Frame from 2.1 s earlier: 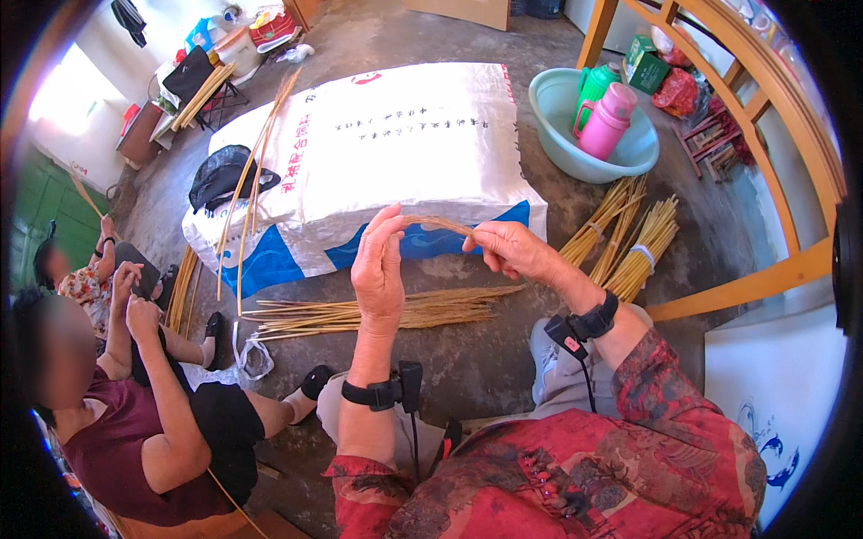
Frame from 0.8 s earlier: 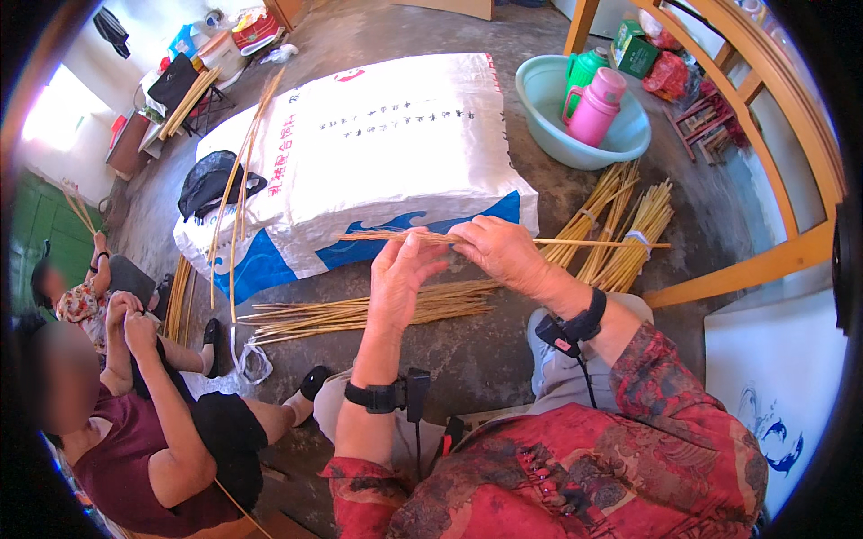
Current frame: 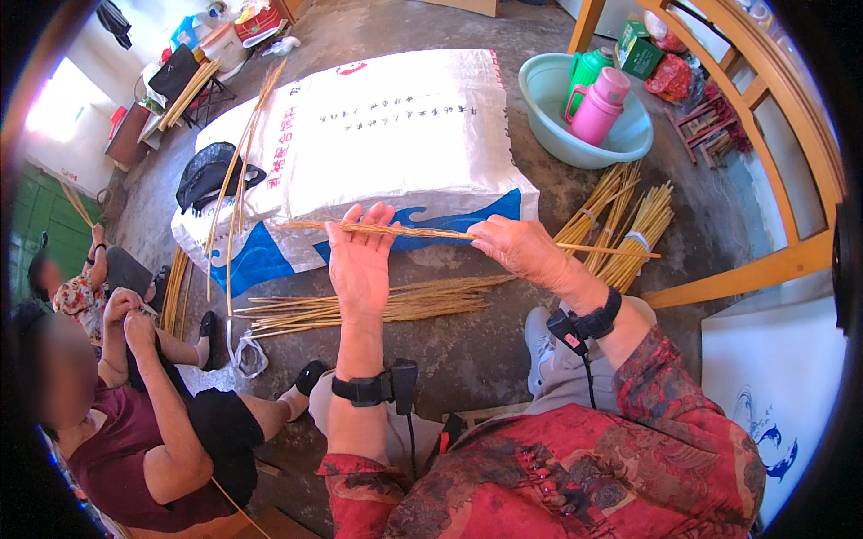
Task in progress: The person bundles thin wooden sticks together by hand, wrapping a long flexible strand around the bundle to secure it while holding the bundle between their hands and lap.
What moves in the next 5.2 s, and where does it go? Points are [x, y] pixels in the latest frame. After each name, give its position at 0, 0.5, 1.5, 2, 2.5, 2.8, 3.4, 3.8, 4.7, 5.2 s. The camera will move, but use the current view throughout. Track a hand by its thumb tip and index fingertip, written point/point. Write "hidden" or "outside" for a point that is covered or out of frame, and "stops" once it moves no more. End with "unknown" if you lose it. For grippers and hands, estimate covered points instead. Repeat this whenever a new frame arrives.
thin straw stalk with twisted tassel: [458, 236] [444, 248] [444, 226] [434, 247] [434, 243] [426, 258] [416, 250] [420, 251] [420, 252] [413, 255]
left hand: [335, 223]/[361, 212] [340, 225]/[365, 213] [273, 239]/[288, 215] [357, 226]/[367, 211] [365, 225]/[377, 208] [368, 227]/[383, 219] [298, 232]/[310, 225] [282, 233]/[297, 224] [287, 232]/[295, 219] [317, 229]/[337, 210]
right hand: [478, 246]/[476, 235] [467, 259]/[466, 251] [483, 236]/[483, 246] [467, 252]/[467, 269] [468, 252]/[468, 258] [461, 266]/[462, 276] [471, 258]/[471, 267] [474, 256]/[473, 268] [483, 256]/[482, 266] [471, 261]/[471, 278]

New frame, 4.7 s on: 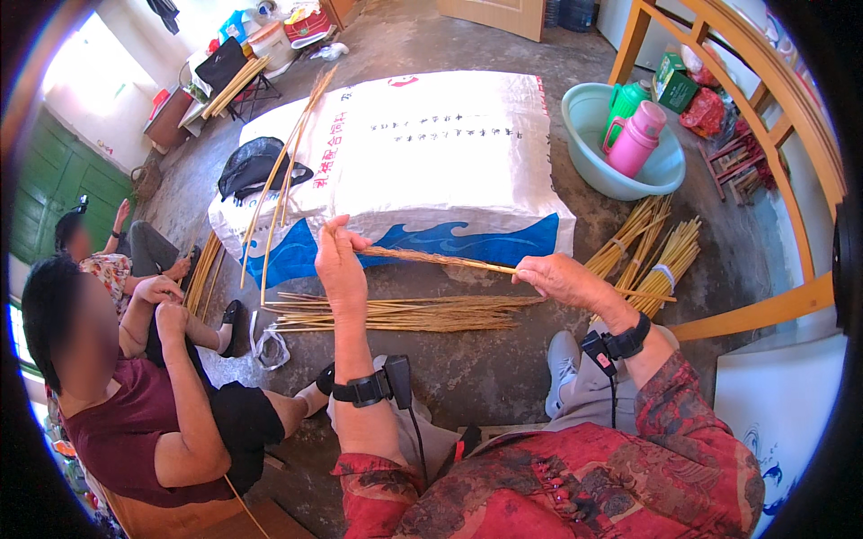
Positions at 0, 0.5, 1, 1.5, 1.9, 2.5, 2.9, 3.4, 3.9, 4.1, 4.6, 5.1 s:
thin straw stalk with twisted tassel: [465, 263] [456, 266] [448, 274] [414, 266] [430, 169] [478, 133] [472, 117] [454, 117] [464, 140] [468, 150] [481, 180] [481, 180]
left hand: [339, 228]/[347, 218] [369, 230]/[389, 215] [368, 234]/[383, 228] [272, 266]/[296, 248] [277, 259]/[293, 242] [394, 251]/[407, 249] [433, 275]/[441, 274] [413, 286]/[417, 281] [406, 277]/[412, 276] [400, 270]/[407, 267] [373, 264]/[383, 261] [363, 267]/[374, 262]
right hand: [523, 273]/[520, 283] [511, 277]/[509, 293] [509, 286]/[507, 298] [562, 258]/[561, 250] [584, 243]/[583, 241] [571, 227]/[566, 223] [533, 183]/[526, 169] [513, 180]/[505, 177] [516, 186]/[506, 182] [487, 207]/[479, 201] [487, 298]/[483, 296] [472, 306]/[472, 306]

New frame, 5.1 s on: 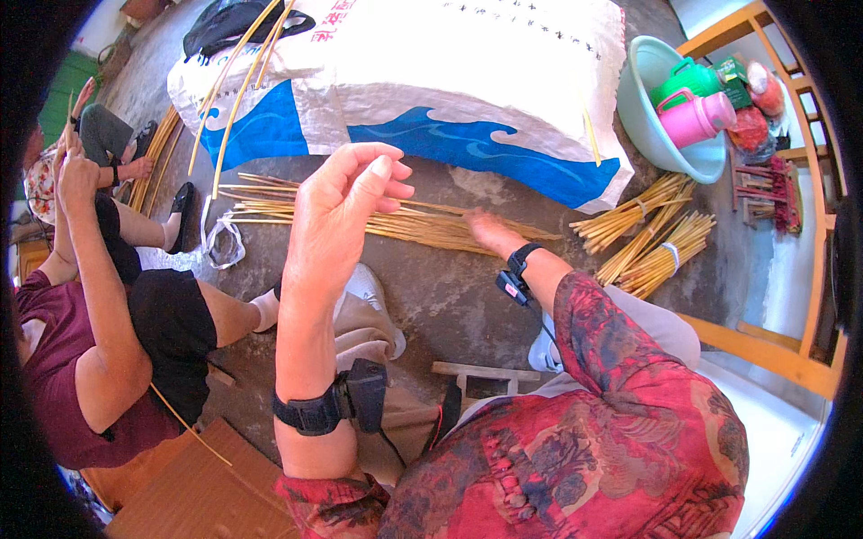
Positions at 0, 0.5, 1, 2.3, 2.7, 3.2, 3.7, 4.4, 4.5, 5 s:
thin straw stalk with bushy tassel: hidden hidden hidden [511, 195] [620, 261] [711, 261] [746, 229] [580, 256] [538, 324] [546, 460]
left hand: [382, 160]/[397, 155] [385, 164]/[399, 157] [430, 191]/[436, 183] [494, 197]/[484, 184] [538, 227]/[534, 204] [592, 247]/[601, 237] [670, 299]/[676, 277] [706, 408]/[720, 77] unknown
right hand: [471, 222]/[469, 221] [451, 212]/[446, 208] [444, 217]/[446, 213] [540, 217]/[536, 212] [652, 295]/[647, 289] [722, 403]/[736, 397] [744, 348]/[760, 286] [547, 301]/[528, 274] [515, 317]/[503, 288] [570, 349]/[592, 319]

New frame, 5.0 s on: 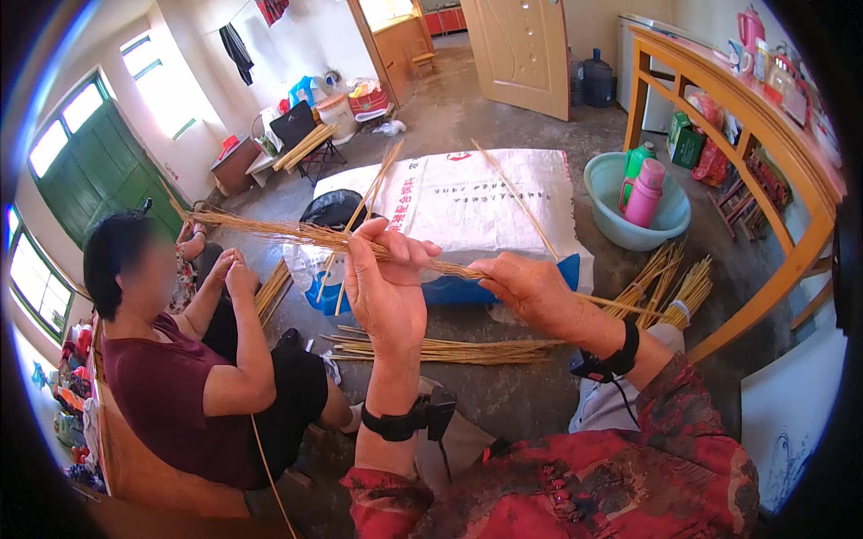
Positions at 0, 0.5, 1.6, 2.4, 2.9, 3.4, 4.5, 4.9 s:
thin straw stalk with bushy tassel: [452, 269] [526, 295] [513, 274] [513, 282] [510, 280] [508, 284] [483, 278] [480, 277]
left hand: [353, 240]/[385, 225] [406, 250]/[432, 247] [444, 257]/[457, 253] [408, 252]/[420, 245] [383, 256]/[393, 251] [408, 257]/[420, 250] [444, 256]/[450, 252] [450, 258]/[452, 252]
right hand: [488, 289]/[480, 270] [563, 296]/[551, 287] [519, 281]/[517, 268] [532, 286]/[530, 296] [525, 290]/[524, 294] [522, 287]/[521, 302] [507, 297]/[503, 300] [507, 303]/[505, 303]

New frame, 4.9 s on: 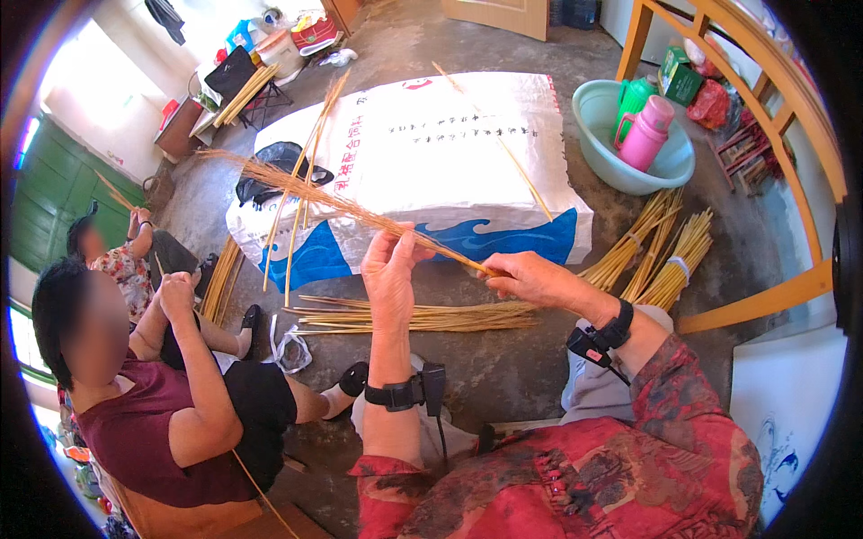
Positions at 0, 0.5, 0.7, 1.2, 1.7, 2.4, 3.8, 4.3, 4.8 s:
left hand: [408, 236]/[411, 225] [450, 250]/[451, 241] [428, 246]/[432, 236] [449, 253]/[447, 244] [448, 253]/[448, 246] [439, 253]/[440, 243] [442, 257]/[447, 247] [443, 250]/[442, 245] [454, 252]/[446, 237]
right hand: [489, 283]/[485, 280] [479, 261]/[474, 260] [477, 268]/[477, 260] [469, 260]/[469, 249] [470, 252]/[468, 253] [479, 264]/[474, 256] [477, 267]/[475, 266] [477, 268]/[474, 262] [484, 260]/[479, 261]

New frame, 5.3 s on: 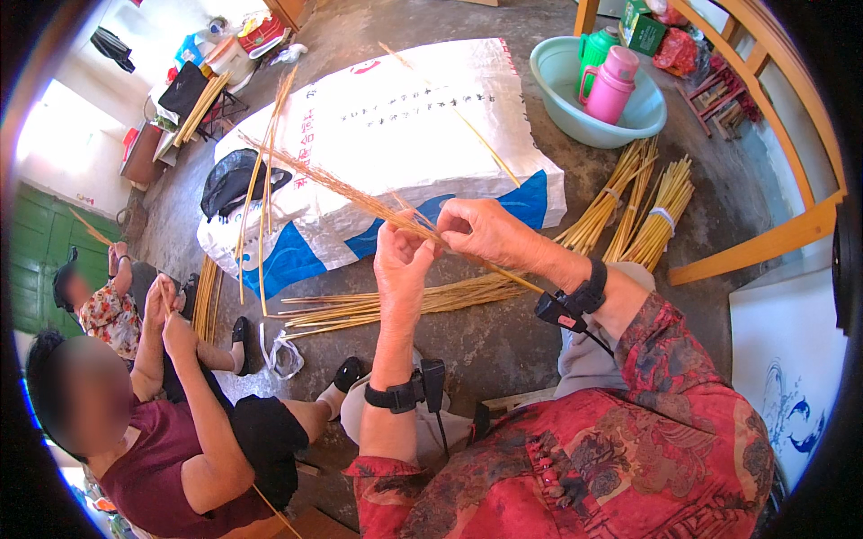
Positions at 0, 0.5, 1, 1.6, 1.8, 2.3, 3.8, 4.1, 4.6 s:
thin straw stalk with bushy tassel: [427, 233] [426, 238] [421, 233] [421, 236] [419, 238] [415, 251] [413, 248] [416, 241] [417, 242]
left hand: [430, 240]/[412, 213] [403, 234]/[391, 213] [412, 237]/[413, 227] [415, 238]/[416, 224] [405, 234]/[400, 222] [400, 238]/[395, 227] [390, 237]/[386, 223] [390, 238]/[385, 225] [384, 238]/[380, 228]
right hand: [448, 237]/[450, 236] [448, 242]/[449, 237] [433, 232]/[428, 223] [420, 221]/[415, 221] [417, 223]/[413, 223] [415, 230]/[408, 225] [419, 255]/[419, 252] [422, 237]/[420, 241] [426, 233]/[422, 234]

